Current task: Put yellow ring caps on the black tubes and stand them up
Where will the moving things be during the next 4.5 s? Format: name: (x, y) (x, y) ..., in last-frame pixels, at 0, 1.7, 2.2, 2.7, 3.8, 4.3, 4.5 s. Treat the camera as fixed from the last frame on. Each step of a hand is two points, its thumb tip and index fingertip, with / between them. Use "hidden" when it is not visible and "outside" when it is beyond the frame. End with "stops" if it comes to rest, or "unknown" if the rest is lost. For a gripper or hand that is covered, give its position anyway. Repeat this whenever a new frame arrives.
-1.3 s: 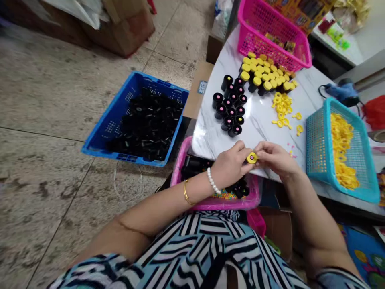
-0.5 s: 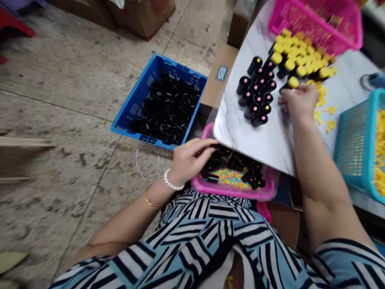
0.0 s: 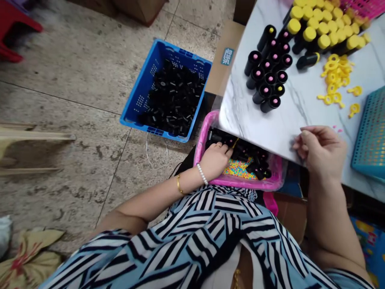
black tube: hidden hidden hidden (231, 169) (235, 166) (240, 167) (246, 165)
left hand: (230, 158)/(230, 153) (243, 172)/(249, 167) (237, 173)/(235, 173) (235, 173)/(239, 171) (237, 169)/(237, 165) (241, 172)/(243, 168) (247, 173)/(249, 166)
right hand: (301, 132)/(303, 129) (318, 151)/(316, 150) (254, 168)/(251, 165) (233, 145)/(232, 144) (259, 160)/(257, 156) (258, 165)/(258, 162) (262, 169)/(262, 167)

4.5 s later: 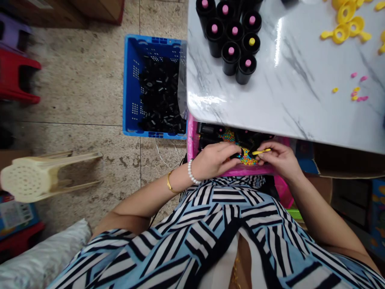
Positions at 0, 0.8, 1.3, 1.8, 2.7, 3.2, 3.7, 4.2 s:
black tube: (238, 153) (253, 126) (273, 109) (275, 108) (282, 111) (276, 118) (279, 115) (283, 113)
yellow ring cap: (259, 152) (265, 156) (285, 108) (286, 113) (299, 113) (285, 123) (292, 114) (293, 117)
left hand: (240, 162)/(242, 154) (258, 138)/(259, 125) (283, 113)/(283, 105) (283, 112)/(278, 96) (294, 118)/(279, 103) (285, 117)/(288, 98) (291, 115)/(290, 92) (288, 118)/(290, 104)
right hand: (258, 154)/(259, 150) (266, 163)/(265, 149) (294, 103)/(292, 96) (281, 98)/(284, 99) (284, 103)/(296, 101) (281, 100)/(290, 102) (277, 101)/(290, 103) (300, 103)/(297, 105)

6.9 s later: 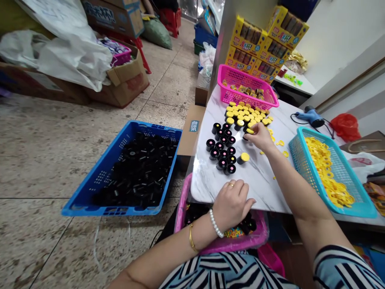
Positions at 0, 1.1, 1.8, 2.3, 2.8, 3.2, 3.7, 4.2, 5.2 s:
black tube with yellow cap: (248, 133) (240, 132) stops
black tube: hidden hidden (211, 225) (216, 227) (219, 226) (221, 226) (225, 225) (220, 220) (231, 227)
yellow ring cap: hidden hidden (263, 161) (256, 173) (257, 174) (257, 174) (263, 178) (258, 184) hidden
left hand: (255, 200)/(248, 192) (224, 230)/(227, 227) (209, 229)/(215, 219) (219, 219)/(220, 210) (219, 229)/(218, 231) (222, 230)/(224, 229) (225, 231)/(230, 220) (222, 226)/(227, 215) (232, 233)/(239, 221)
right hand: (246, 134)/(251, 128) (247, 142)/(255, 129) (258, 163)/(260, 157) (254, 179)/(252, 168) (256, 179)/(252, 171) (257, 180)/(255, 171) (263, 181)/(261, 173) (255, 186)/(254, 184) unknown

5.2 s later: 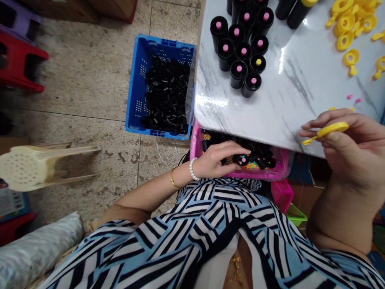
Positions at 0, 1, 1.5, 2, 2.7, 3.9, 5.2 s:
black tube: (240, 160) (247, 162) (263, 128) (261, 127) (267, 133) (320, 7) (320, 4)
yellow ring cap: hidden (287, 128) (275, 127) (271, 125) (273, 130) outside outside
left hand: (241, 165)/(252, 155) (247, 168)/(256, 159) (276, 135)/(275, 118) (282, 130)/(278, 127) (272, 138)/(273, 130) (199, 161)/(203, 158) (234, 159)/(241, 156)

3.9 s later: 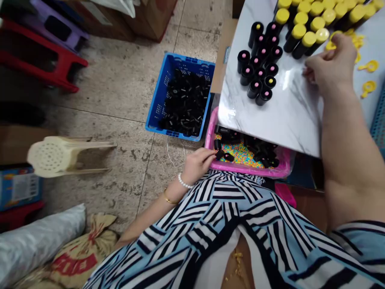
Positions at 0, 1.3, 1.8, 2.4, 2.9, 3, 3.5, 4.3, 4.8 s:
black tube: hidden (243, 157) (247, 156) (253, 151) (276, 125) (274, 127) (270, 133) (252, 134) (251, 146)
yellow ring cap: (339, 82) (339, 82) (339, 82) (344, 78) (296, 109) (290, 122) (287, 143) (293, 133) (294, 133)
left hand: (214, 156)/(217, 154) (241, 159)/(248, 157) (245, 159)/(247, 160) (250, 156)/(258, 147) (277, 133)/(285, 122) (278, 131)/(281, 119) (268, 135)/(280, 123) (258, 140)/(269, 132) (257, 153)/(259, 151)
right hand: (307, 63)/(321, 46) (327, 142)/(327, 132) (344, 128)/(342, 120) (339, 86)/(350, 81) (286, 125)/(294, 109) (277, 141)/(289, 119) (286, 147)/(287, 142) (293, 132)/(293, 129) (292, 134)/(292, 129)

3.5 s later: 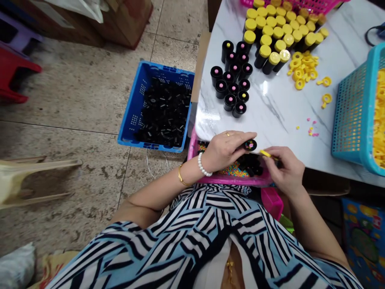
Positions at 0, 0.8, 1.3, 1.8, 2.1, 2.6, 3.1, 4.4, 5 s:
black tube: (248, 145) (231, 147) (232, 158) (232, 167) (230, 168) (231, 167) (250, 162) (253, 139) (253, 138)
yellow ring cap: (265, 154) (270, 145) (272, 144) (270, 144) (258, 167) (235, 175) (257, 170) (254, 134) (252, 133)
left hand: (247, 147)/(256, 136) (237, 154)/(247, 145) (238, 166)/(240, 163) (234, 170)/(236, 165) (233, 170)/(237, 161) (231, 171)/(235, 162) (249, 165)/(262, 155) (258, 142)/(253, 137) (258, 142)/(253, 137)
right hand: (266, 157)/(265, 153) (270, 144)/(270, 140) (270, 145)/(269, 140) (269, 145)/(267, 141) (255, 166)/(250, 157) (236, 173)/(228, 163) (258, 172)/(256, 152) (261, 133)/(261, 131) (258, 133)/(261, 133)

